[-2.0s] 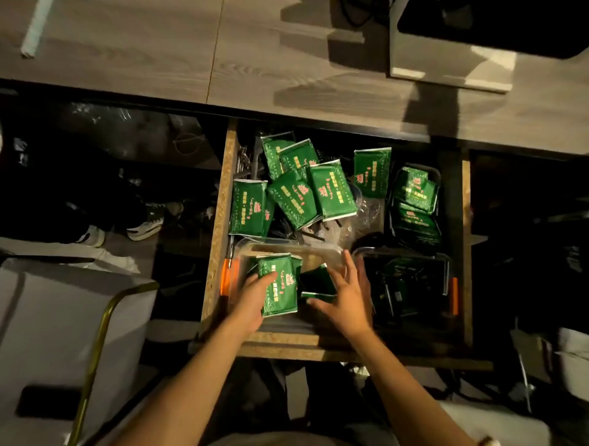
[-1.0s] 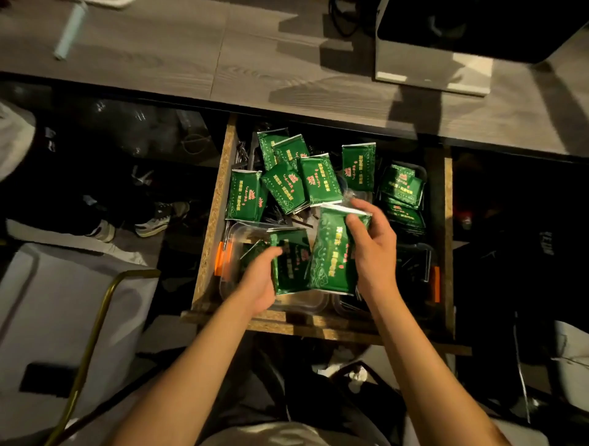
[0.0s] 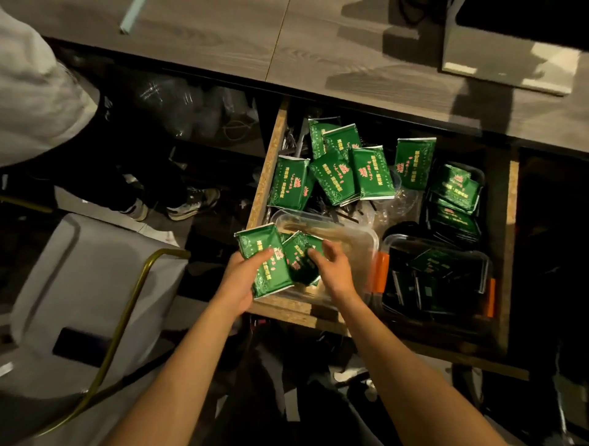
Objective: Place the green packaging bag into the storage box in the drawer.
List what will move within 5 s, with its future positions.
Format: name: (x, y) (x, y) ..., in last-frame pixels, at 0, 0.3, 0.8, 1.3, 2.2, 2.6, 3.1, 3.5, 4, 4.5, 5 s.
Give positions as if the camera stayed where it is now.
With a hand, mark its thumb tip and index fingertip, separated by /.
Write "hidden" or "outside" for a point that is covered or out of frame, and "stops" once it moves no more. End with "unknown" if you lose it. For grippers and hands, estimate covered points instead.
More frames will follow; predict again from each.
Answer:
stack of green packets: (264, 260) (259, 257) (263, 258) (288, 256) (244, 245) (264, 242) (305, 250) (303, 260) (267, 243) (279, 246) (337, 242)
green packet: (302, 255) (297, 250) (307, 244) (288, 256) hidden hidden hidden hidden hidden hidden hidden
green packet: hidden hidden hidden hidden (287, 256) (310, 253) (321, 251) (305, 260) hidden hidden hidden
green packet: hidden hidden hidden hidden (314, 248) hidden hidden hidden (309, 258) (328, 251) (341, 238)
left hand: (274, 253)/(275, 247) (264, 248)/(268, 244) (269, 240)/(264, 242) (297, 238)/(294, 238) (248, 229)/(250, 229) (265, 225)/(264, 220) (298, 213)/(296, 217) (313, 234)/(298, 234) (268, 229)/(268, 224) (282, 223)/(270, 214) (350, 224)/(327, 218)
right hand: (309, 253)/(321, 244) (298, 263)/(311, 252) (310, 252)/(308, 244) (296, 260)/(300, 241) (289, 251)/(289, 250) (315, 243)/(311, 239) (329, 237)/(324, 230) (327, 244)/(312, 239) (308, 255)/(322, 256) (340, 248)/(339, 243) (355, 229)/(357, 212)

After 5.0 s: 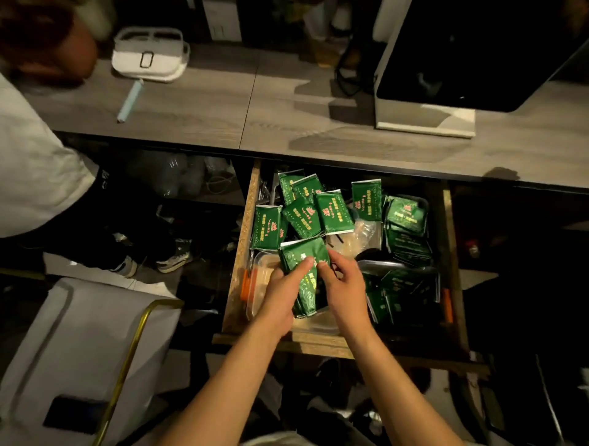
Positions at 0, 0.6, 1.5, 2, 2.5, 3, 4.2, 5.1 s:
stack of green packets: (306, 272) (362, 255) (385, 291) (388, 271) (355, 271) (290, 284) (279, 287) (288, 283)
left hand: (313, 257)/(297, 254) (366, 240)/(331, 205) (397, 292)/(383, 274) (406, 271)/(387, 263) (382, 265)/(342, 253) (280, 275)/(276, 279) (256, 275)/(252, 265) (280, 275)/(285, 289)
right hand: (318, 260)/(319, 246) (385, 264)/(393, 239) (407, 263)/(405, 260) (426, 244)/(414, 235) (379, 258)/(371, 243) (298, 279)/(289, 284) (279, 285)/(282, 278) (298, 277)/(309, 272)

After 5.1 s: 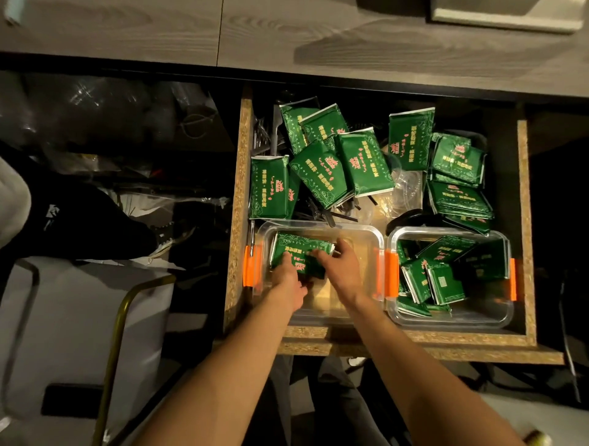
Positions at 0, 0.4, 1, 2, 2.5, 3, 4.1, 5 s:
bunch of green packets: (365, 162) (365, 162) (365, 162) (366, 175) (293, 196) (280, 194) (281, 201) (252, 201)
green packet: (322, 173) (322, 173) (322, 173) (322, 173) (322, 170) (338, 154) (284, 201) hidden
green packet: hidden hidden hidden hidden hidden hidden (330, 164) (265, 194)
left hand: (291, 248)/(299, 263) (285, 249)/(298, 259) (289, 244)/(296, 246) (378, 156)/(374, 171) (287, 181)/(314, 178) (271, 173)/(294, 178) (278, 178)/(276, 198) (259, 176)/(254, 191)
right hand: (316, 251)/(328, 241) (310, 251)/(309, 252) (333, 238)/(330, 228) (388, 189)/(376, 175) (343, 182)/(350, 163) (350, 169)/(349, 164) (333, 190)/(357, 160) (275, 204)/(285, 178)

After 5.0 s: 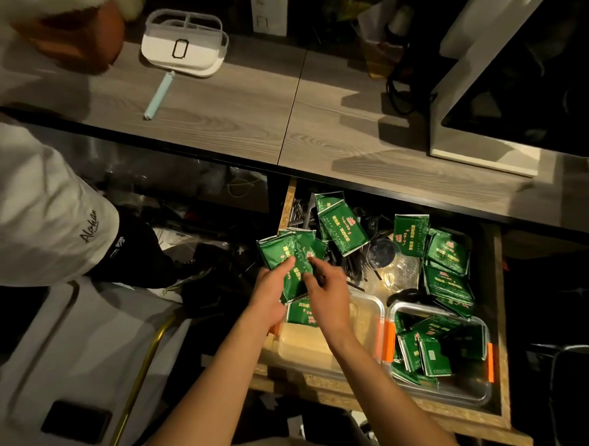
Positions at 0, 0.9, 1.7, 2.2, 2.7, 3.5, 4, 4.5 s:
bunch of green packets: (288, 265) (267, 257) (305, 255) (360, 266) (359, 267) (363, 275) (308, 249) (308, 246)
green packet: (300, 262) (268, 257) hidden hidden hidden hidden hidden hidden
green packet: hidden (299, 250) (351, 240) (366, 265) (361, 268) hidden hidden hidden
left hand: (301, 251)/(289, 256) (276, 249)/(278, 250) (311, 247)/(306, 249) (386, 250)/(352, 253) (386, 261)/(349, 255) (374, 257)/(337, 247) (314, 239)/(309, 240) (314, 233)/(299, 232)
right hand: (307, 271)/(315, 252) (301, 256)/(317, 249) (363, 241)/(364, 236) (380, 262)/(379, 264) (456, 238)/(454, 254) (386, 251)/(383, 240) (346, 234)/(358, 223) (355, 224)/(360, 222)

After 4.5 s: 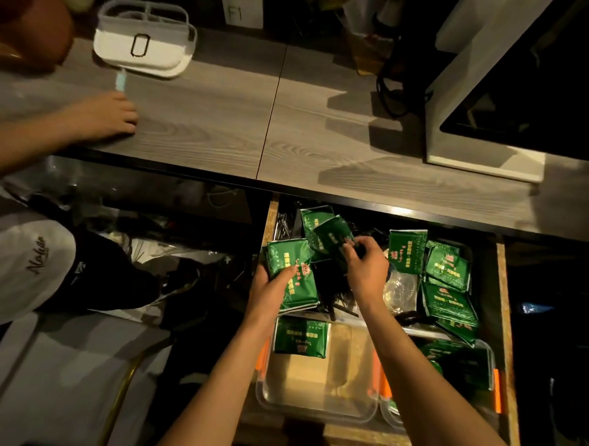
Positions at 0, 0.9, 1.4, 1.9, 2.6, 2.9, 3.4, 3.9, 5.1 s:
bunch of green packets: (293, 275) (318, 304) (337, 325) (366, 366) (375, 401) (340, 400) (350, 415) (318, 383) (306, 383)
green packet: (334, 237) (319, 303) hidden hidden hidden hidden hidden hidden hidden
left hand: (298, 262)/(283, 257) (318, 289)/(296, 281) (319, 328)/(300, 291) (356, 339)/(337, 310) (359, 396)/(337, 367) (353, 390)/(332, 368) (350, 386)/(310, 361) (308, 375)/(289, 362) (298, 365)/(299, 360)
right hand: (346, 244)/(351, 241) (324, 322)/(339, 294) (359, 347)/(380, 293) (398, 362)/(410, 305) (393, 410)/(405, 370) (392, 401)/(368, 380) (366, 380)/(351, 369) (323, 409)/(323, 383) (316, 384)/(316, 384)

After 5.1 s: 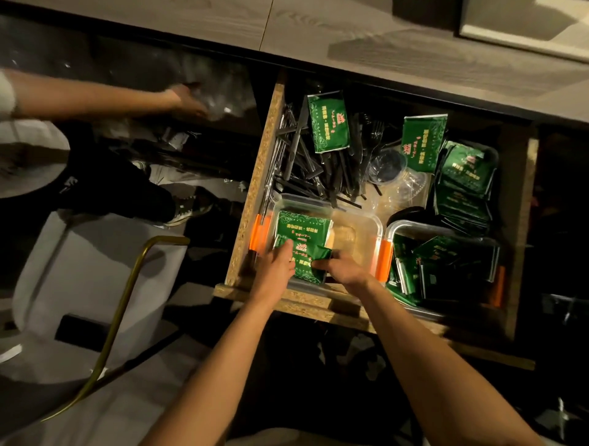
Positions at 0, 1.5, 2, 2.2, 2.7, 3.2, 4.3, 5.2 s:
stack of green packets: (304, 228) (304, 228) (304, 228) (304, 228) (310, 218) (307, 220) (317, 224) (304, 214)
left hand: (294, 235)/(298, 240) (300, 220)/(299, 238) (293, 227)/(293, 237) (294, 224)/(295, 243) (292, 225)/(302, 239) (298, 231)/(302, 236) (305, 192)/(314, 216) (299, 111)/(304, 121)
right hand: (314, 265)/(313, 264) (325, 234)/(328, 243) (312, 255)/(315, 261) (316, 261)/(321, 269) (329, 223)/(328, 226) (326, 223)/(324, 226) (341, 214)/(323, 215) (328, 128)/(347, 122)

